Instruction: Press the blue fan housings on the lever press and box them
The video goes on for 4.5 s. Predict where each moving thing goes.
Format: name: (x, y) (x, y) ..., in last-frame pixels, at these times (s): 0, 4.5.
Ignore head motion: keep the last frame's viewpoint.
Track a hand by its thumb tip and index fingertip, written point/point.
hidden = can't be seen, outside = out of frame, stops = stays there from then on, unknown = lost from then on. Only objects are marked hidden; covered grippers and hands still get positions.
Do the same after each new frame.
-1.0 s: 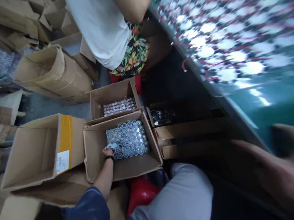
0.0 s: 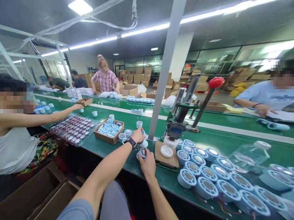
bunch of blue fan housings: (143, 145) (132, 134)
left hand: (143, 137)/(143, 130) (133, 168)/(135, 157)
right hand: (140, 154)/(144, 149) (138, 198)/(133, 197)

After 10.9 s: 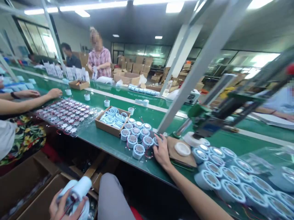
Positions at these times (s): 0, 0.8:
bunch of blue fan housings: (76, 194) (158, 146)
left hand: (81, 203)/(79, 194) (159, 154)/(158, 137)
right hand: (155, 145)/(154, 135) (168, 162)/(164, 148)

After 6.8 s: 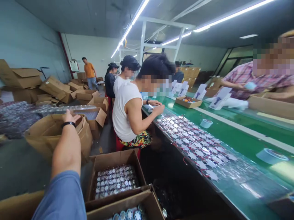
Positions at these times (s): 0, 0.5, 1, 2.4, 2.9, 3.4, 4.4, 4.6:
left hand: (69, 110)/(71, 110) (101, 170)/(99, 168) unknown

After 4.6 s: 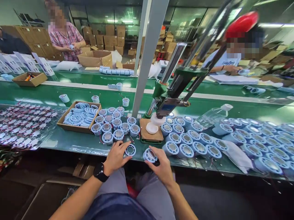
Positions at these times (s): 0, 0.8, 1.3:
blue plastic ring cover: (130, 150) (142, 149) (140, 150)
blue fan housing: (150, 155) (142, 152) (140, 153)
left hand: (130, 156)/(130, 142) (142, 154)/(137, 141) (141, 155)/(136, 140)
right hand: (146, 158)/(147, 147) (140, 152)/(149, 141) (141, 154)/(142, 142)

